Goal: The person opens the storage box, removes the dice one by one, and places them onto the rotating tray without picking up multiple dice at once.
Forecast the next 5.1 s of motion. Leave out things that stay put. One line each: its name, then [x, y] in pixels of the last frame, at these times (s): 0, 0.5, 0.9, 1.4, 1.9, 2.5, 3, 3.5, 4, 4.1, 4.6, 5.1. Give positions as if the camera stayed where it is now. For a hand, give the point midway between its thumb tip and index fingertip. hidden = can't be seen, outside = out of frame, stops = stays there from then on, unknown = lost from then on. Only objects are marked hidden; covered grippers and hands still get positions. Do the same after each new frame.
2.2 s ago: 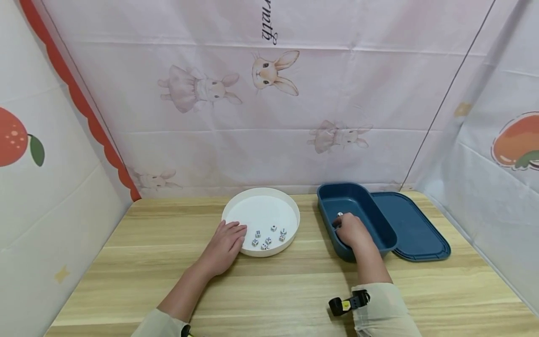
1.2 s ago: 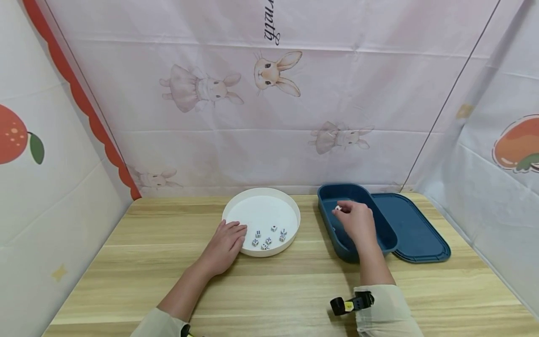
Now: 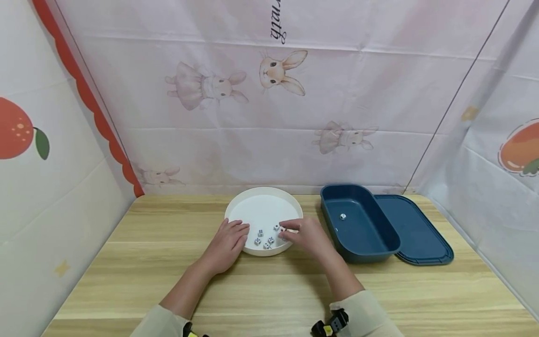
small white die: [282, 229] [280, 233] [281, 240] stops
small white die: hidden hidden hidden hidden hidden hidden [340, 219] [341, 213] [342, 201] [341, 200] [311, 200] [279, 222]
right hand: [276, 230] [273, 233] [282, 224] [328, 207] [332, 222] [331, 223] [333, 218] [334, 214] [334, 201] [332, 198] [303, 198] [272, 221]

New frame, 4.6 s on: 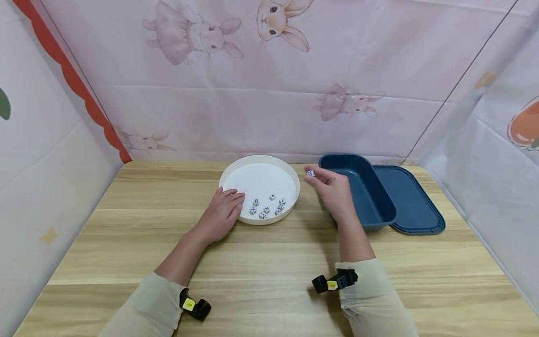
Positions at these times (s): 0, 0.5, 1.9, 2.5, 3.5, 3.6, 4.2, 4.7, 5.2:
small white die: [310, 174] [275, 196] [274, 207] stops
small white die: [341, 187] [341, 187] hidden [340, 187] [340, 180] [340, 172] [298, 174] [274, 196] [265, 203]
right hand: [301, 172] [268, 195] [319, 175] [334, 187] [334, 178] [333, 171] [292, 173] [267, 195] [267, 196]

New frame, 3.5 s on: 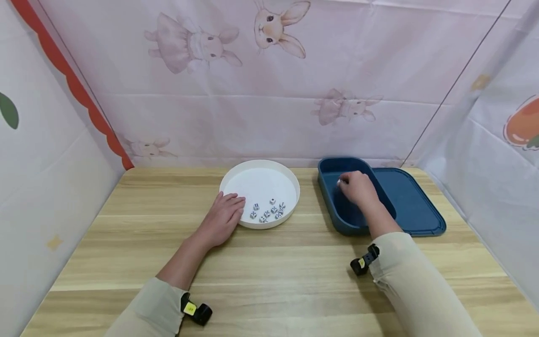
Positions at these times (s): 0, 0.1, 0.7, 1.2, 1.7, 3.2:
small white die: [339, 183] [338, 174] [296, 177] [273, 199] [265, 207] [265, 207]
right hand: [334, 180] [332, 174] [291, 177] [267, 199] [266, 199] unknown

